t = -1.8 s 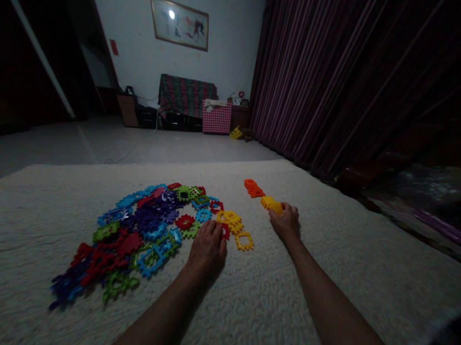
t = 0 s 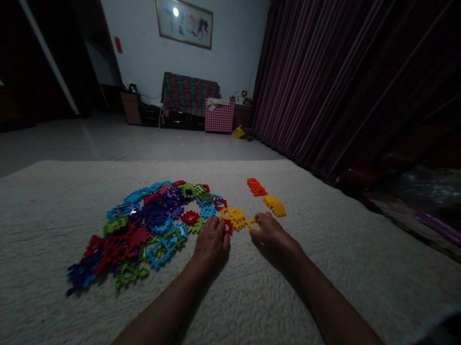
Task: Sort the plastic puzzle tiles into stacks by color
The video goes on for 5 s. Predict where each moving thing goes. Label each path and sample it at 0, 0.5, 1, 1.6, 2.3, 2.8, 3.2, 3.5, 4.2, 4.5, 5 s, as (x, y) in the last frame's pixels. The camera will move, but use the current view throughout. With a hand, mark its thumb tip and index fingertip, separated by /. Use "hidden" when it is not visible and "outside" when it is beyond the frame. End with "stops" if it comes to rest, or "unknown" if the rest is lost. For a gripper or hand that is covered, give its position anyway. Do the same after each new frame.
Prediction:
yellow toothed tile: (235, 215) (235, 215) (235, 215) (235, 214) (253, 211) (255, 218) (283, 209) (283, 211) stops

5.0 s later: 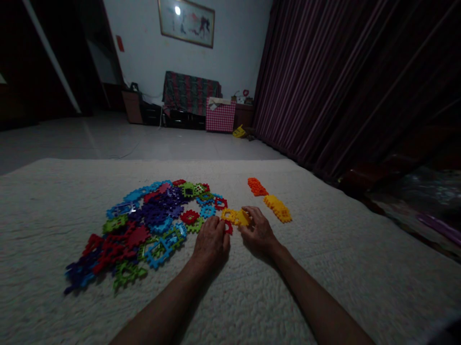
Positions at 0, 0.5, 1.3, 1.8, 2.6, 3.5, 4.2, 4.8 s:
yellow gear tile: (243, 219) (287, 213) (286, 213) (288, 218) (288, 218) hidden hidden hidden
yellow square frame tile: (227, 215) (227, 215) (227, 215) (228, 215) (257, 214) (265, 215) (287, 213) (291, 221)
right hand: (243, 225)/(241, 209) (282, 215)/(289, 203) (278, 214)/(282, 201) (234, 224)/(233, 209) (261, 207)/(255, 205) (265, 218)/(267, 207) (283, 218)/(291, 206) (236, 225)/(236, 211)

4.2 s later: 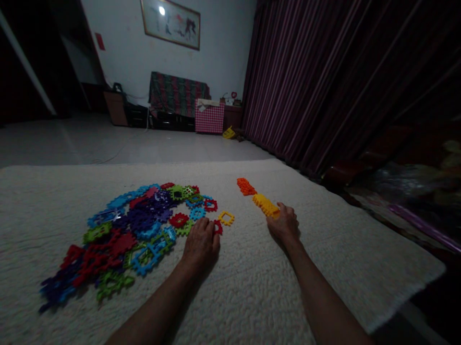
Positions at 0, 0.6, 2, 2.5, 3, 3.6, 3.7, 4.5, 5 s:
small yellow square frame tile: (226, 218) (225, 218) (281, 219) stops
green square tile: (97, 233) (97, 233) (97, 233) (97, 233) (97, 233) (97, 233) (97, 233) (91, 238) (126, 229)
left hand: (215, 233)/(218, 229) (215, 233)/(217, 228) (215, 233)/(216, 228) (214, 234)/(216, 230) (215, 234)/(216, 229) (207, 232)/(210, 227) (201, 226)/(203, 220) (111, 227)/(117, 218) (172, 220)/(176, 207)
right hand: (270, 215)/(277, 204) (226, 225)/(225, 212) (276, 220)/(283, 210) (249, 225)/(247, 213) (236, 231)/(233, 225) (237, 227)/(235, 223) (237, 227)/(235, 223) (207, 221)/(205, 216) (191, 232)/(185, 227)

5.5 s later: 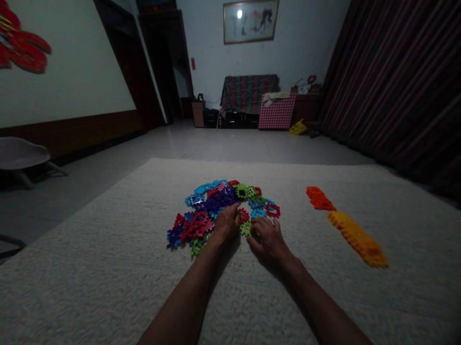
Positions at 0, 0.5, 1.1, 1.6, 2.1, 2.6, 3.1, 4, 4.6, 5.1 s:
green gear tile: (246, 229) (255, 218) (265, 217) (285, 216) (299, 217) stops
green square tile: (227, 212) (248, 212) (261, 214) (283, 215) (287, 215) stops
green square frame tile: hidden hidden hidden hidden (226, 237) (226, 237) (223, 235) (229, 234) (233, 226) (230, 229)
left hand: (236, 215)/(240, 205) (245, 211)/(249, 202) (254, 216)/(259, 210) (238, 211)/(245, 206) (205, 232)/(213, 223) (213, 240)/(217, 230) (200, 225)/(204, 218) (220, 240)/(221, 238) (229, 241)/(231, 236) (196, 246)/(197, 241)
right hand: (250, 237)/(251, 235) (256, 225)/(258, 217) (265, 224)/(267, 217) (280, 219)/(278, 211) (239, 247)/(230, 232) (233, 242)/(227, 225) (233, 239)/(228, 227) (232, 235)/(231, 225) (228, 234)/(228, 232) (228, 234)/(229, 233)

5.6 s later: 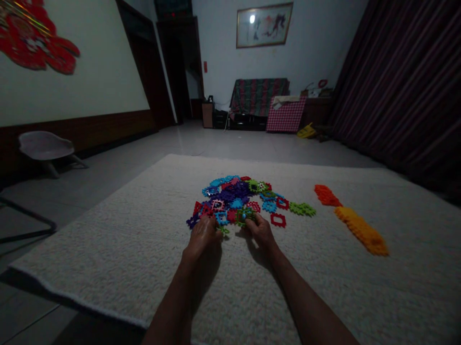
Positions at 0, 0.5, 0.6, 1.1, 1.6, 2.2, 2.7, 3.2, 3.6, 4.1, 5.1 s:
green triangle tile: (223, 231) (246, 223) (251, 217) (279, 212) (293, 210) hidden hidden (297, 201) (300, 203) (294, 202) (298, 200)
green square frame tile: (243, 217) (251, 215) (254, 214) (283, 203) (295, 201) (300, 196) (302, 194) (303, 194) (300, 195) (295, 192) (295, 192)
red square frame tile: (278, 220) (278, 220) (278, 220) (278, 220) (278, 220) (278, 220) (278, 220) (278, 220) (284, 220) (277, 214) (264, 204)
left hand: (214, 231)/(217, 228) (242, 231)/(245, 227) (245, 229)/(248, 223) (266, 211)/(271, 206) (268, 215)/(272, 212) (273, 214)/(272, 213) (269, 214)/(268, 211) (259, 207)/(260, 206) (279, 215)/(283, 211) (272, 213)/(275, 213) (281, 212)/(283, 218)
right hand: (245, 219)/(245, 220) (248, 217)/(244, 219) (251, 215)/(247, 216) (282, 206)/(279, 203) (291, 214)/(288, 204) (292, 206)/(288, 201) (293, 203)/(290, 200) (296, 204)/(294, 197) (300, 209)/(300, 196) (299, 209)/(294, 196) (295, 204)/(297, 197)

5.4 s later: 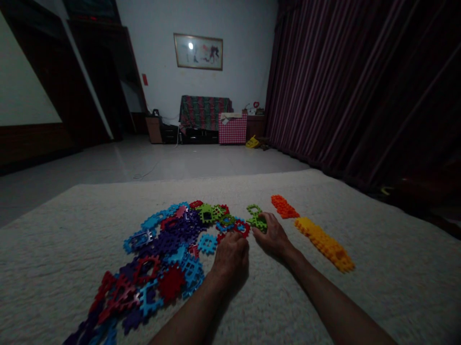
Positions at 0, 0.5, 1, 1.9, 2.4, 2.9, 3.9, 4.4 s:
green toothed tile: (258, 219) (257, 222) (257, 222) (259, 210) (260, 203) (259, 205) (261, 209) (261, 209)
right hand: (255, 227)/(257, 217) (250, 211)/(256, 206) (259, 206)/(261, 202) unknown

